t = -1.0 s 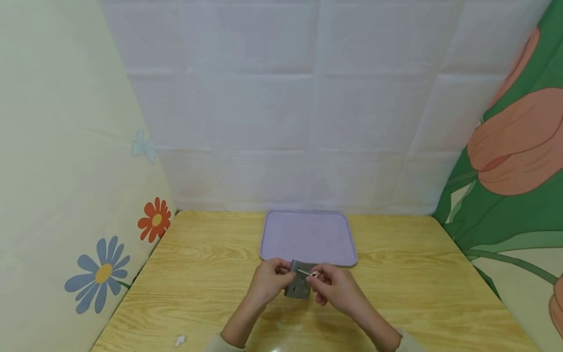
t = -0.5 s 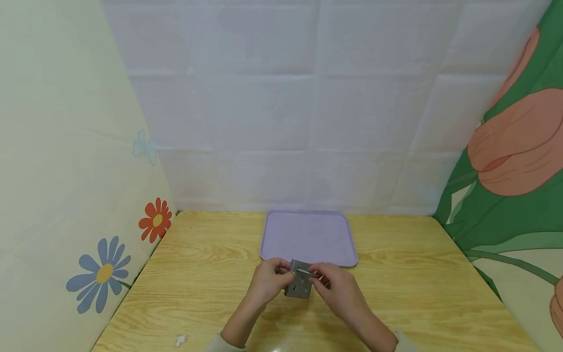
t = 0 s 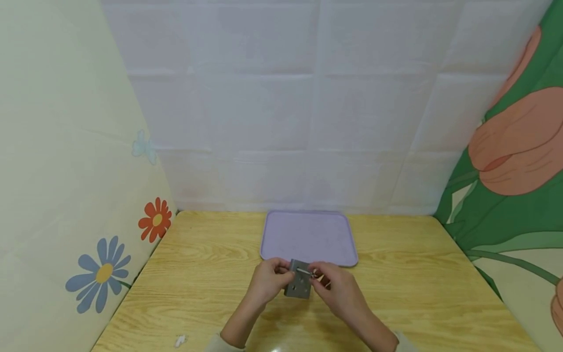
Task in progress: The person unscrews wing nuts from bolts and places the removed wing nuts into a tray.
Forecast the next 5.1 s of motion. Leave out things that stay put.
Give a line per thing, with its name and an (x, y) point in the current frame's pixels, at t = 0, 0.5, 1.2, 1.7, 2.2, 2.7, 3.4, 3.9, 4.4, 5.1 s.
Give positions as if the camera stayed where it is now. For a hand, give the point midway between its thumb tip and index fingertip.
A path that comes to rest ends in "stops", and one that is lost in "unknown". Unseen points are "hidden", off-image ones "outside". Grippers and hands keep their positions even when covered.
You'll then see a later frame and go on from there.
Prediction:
gray metal plate with bolt: (299, 280) (299, 279) (299, 280) (299, 280) (299, 279) (300, 282) (304, 295) (310, 302) (312, 305) (314, 306)
small metal wing nut: (314, 274) (311, 275) (312, 276) (314, 275) (316, 273) (316, 269) (322, 256) (317, 244) (312, 240) (309, 239)
left hand: (295, 277) (296, 277) (295, 278) (295, 278) (295, 277) (295, 279) (297, 292) (302, 301) stops
right hand: (311, 279) (312, 279) (311, 281) (312, 282) (314, 280) (318, 274) (322, 257) (319, 249) (314, 244) (311, 246)

